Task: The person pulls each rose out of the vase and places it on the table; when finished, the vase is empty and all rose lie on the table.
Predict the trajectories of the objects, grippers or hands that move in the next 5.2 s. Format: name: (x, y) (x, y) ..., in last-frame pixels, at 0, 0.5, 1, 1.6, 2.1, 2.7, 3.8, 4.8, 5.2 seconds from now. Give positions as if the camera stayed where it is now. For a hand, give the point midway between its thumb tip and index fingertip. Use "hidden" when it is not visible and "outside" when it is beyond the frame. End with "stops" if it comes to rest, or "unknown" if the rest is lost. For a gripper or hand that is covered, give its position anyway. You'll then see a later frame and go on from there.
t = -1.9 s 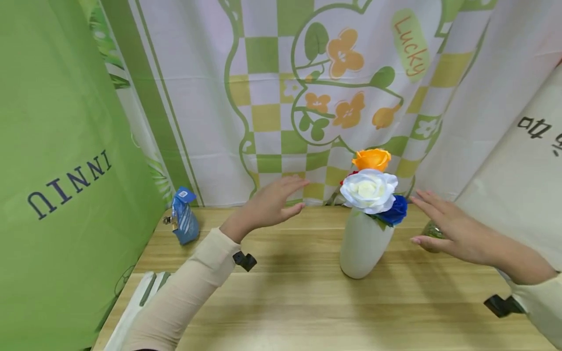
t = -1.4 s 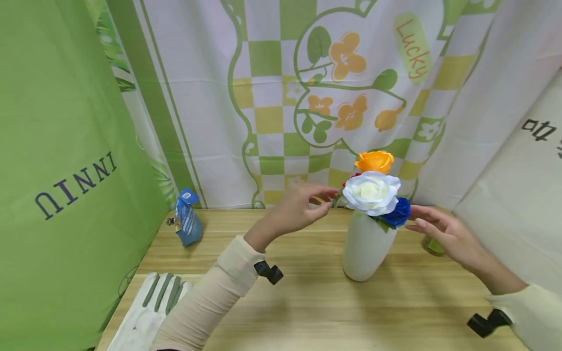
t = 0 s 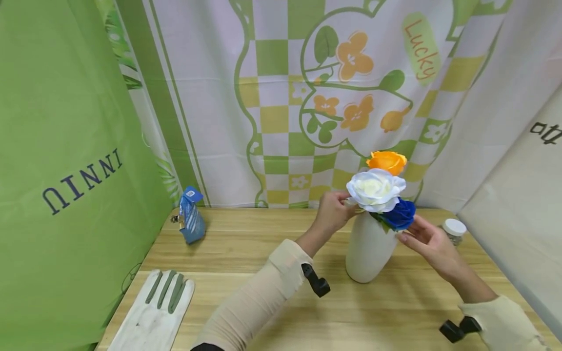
red rose: hidden (369, 169) (369, 166) (365, 160) (372, 146) (373, 119) (398, 51) (391, 28) (377, 21)
left hand: (365, 200) (367, 197) (364, 192) (362, 184) (373, 169) (376, 146) (396, 92) (391, 58) (382, 45)

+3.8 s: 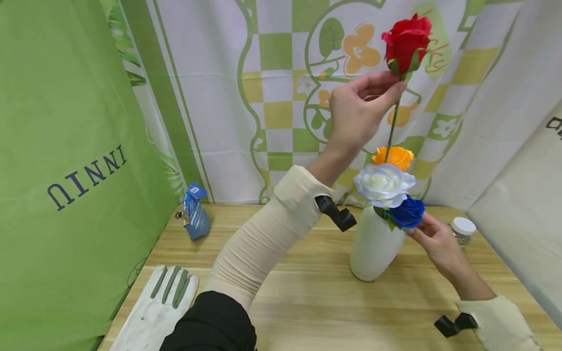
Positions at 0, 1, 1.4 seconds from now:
red rose: (407, 43) (400, 18) (385, 10)
left hand: (405, 86) (399, 49) (390, 36)

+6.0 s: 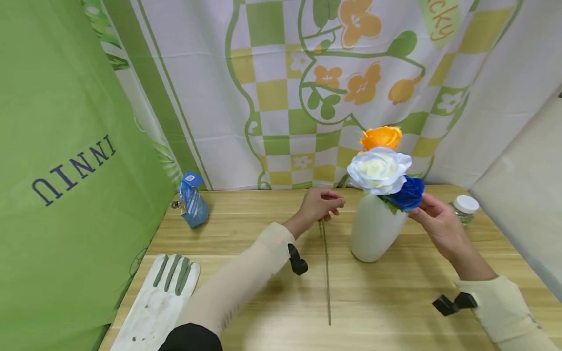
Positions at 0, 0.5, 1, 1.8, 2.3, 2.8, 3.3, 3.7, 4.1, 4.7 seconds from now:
white rose: (378, 171) (378, 171) (384, 171) (383, 172) (378, 164) (380, 157) (381, 157) (382, 155) (389, 154) (401, 154)
left hand: (346, 201) (360, 184) (374, 184) (380, 186) (377, 181) (379, 175) (380, 175) (381, 173) (386, 172) (396, 174)

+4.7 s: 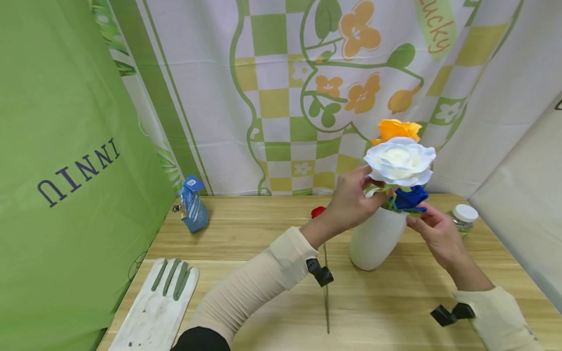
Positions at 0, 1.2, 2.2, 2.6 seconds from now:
white rose: (400, 161) (405, 115) (406, 44) hidden
left hand: (395, 181) (394, 153) (403, 96) unknown

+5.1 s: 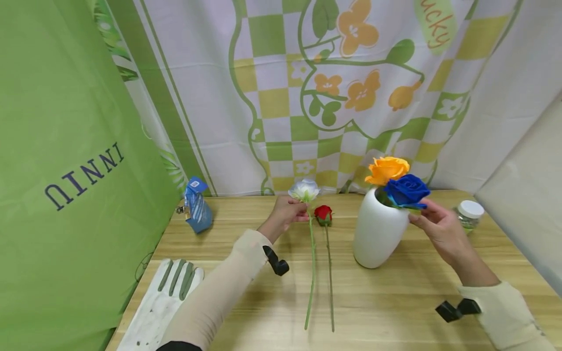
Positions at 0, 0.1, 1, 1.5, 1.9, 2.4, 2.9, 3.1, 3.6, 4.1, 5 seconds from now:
white rose: (304, 191) (302, 194) (301, 202) (302, 204) (303, 205) (301, 206) (292, 207) stops
orange rose: (387, 170) (387, 170) (387, 170) (387, 170) (387, 170) (387, 170) (387, 170) (387, 170) (387, 170) (388, 170) (383, 158)
left hand: (310, 206) (309, 209) (308, 217) (309, 219) (310, 221) (307, 220) (334, 197) (349, 190) (373, 182) (382, 188) (382, 175)

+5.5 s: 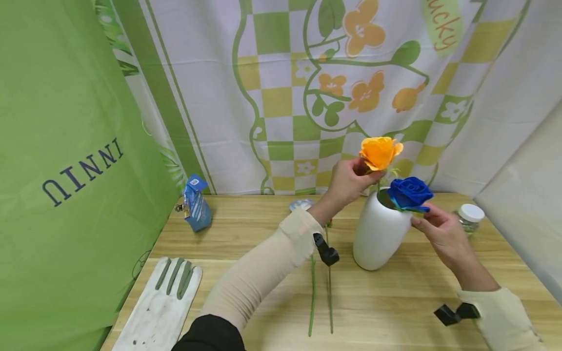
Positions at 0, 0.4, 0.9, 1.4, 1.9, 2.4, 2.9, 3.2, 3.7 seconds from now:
orange rose: (380, 152) (378, 145) (385, 124) (392, 101) (391, 71) (369, 36) (344, 31) (323, 60) (285, 94)
left hand: (383, 170) (383, 163) (389, 147) (394, 129) (393, 107) (377, 77) (355, 73) (334, 92) (298, 118)

